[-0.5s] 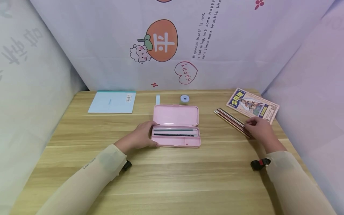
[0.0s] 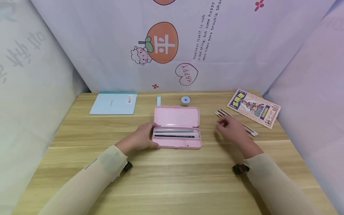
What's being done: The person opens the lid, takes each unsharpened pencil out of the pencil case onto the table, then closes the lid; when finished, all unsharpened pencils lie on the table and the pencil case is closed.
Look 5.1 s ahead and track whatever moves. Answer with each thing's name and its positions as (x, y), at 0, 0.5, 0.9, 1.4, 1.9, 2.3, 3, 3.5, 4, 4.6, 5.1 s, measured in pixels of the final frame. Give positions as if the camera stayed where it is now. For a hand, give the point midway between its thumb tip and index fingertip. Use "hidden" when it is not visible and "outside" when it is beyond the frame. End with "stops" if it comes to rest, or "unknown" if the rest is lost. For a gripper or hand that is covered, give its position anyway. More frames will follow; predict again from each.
black pencil: (175, 136) (175, 136) (175, 136) (175, 136) (178, 133) (182, 132) (212, 117) (240, 116) (244, 119) (241, 120) (240, 121)
right hand: (221, 124) (195, 136) (192, 140) (190, 139) (192, 135) (198, 134) (228, 122) (254, 123) (259, 126) (253, 127) (244, 125)

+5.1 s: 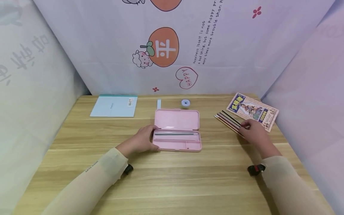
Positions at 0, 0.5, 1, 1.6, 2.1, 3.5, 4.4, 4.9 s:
green pencil: (176, 134) (176, 134) (176, 135) (176, 139) (176, 139) (212, 119) (241, 123) (240, 123)
right hand: (243, 127) (197, 137) (190, 137) (191, 141) (189, 141) (224, 124) (256, 127) (253, 126)

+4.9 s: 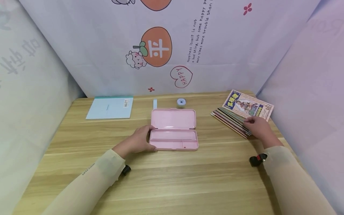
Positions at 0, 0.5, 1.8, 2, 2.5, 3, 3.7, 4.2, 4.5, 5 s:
blue-gray pencil: (173, 139) (173, 139) (173, 139) (173, 139) (173, 139) (172, 138) (173, 134) (192, 123) (220, 110) (247, 116)
right hand: (248, 123) (248, 122) (188, 137) (187, 139) (186, 140) (186, 140) (188, 137) (206, 127) (233, 116) (257, 120)

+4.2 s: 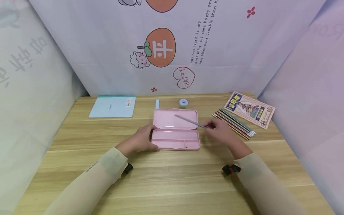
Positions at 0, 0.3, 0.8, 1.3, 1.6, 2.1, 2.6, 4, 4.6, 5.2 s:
blue-gray pencil: (195, 123) (222, 111) (248, 118) (240, 119) stops
right hand: (208, 127) (235, 117) (258, 122) (252, 123) (250, 123) (248, 125) (247, 124) (194, 130) (202, 119) (200, 116)

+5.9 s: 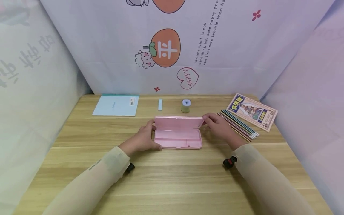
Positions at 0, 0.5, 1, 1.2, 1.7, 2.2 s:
right hand: (205, 118) (200, 137) stops

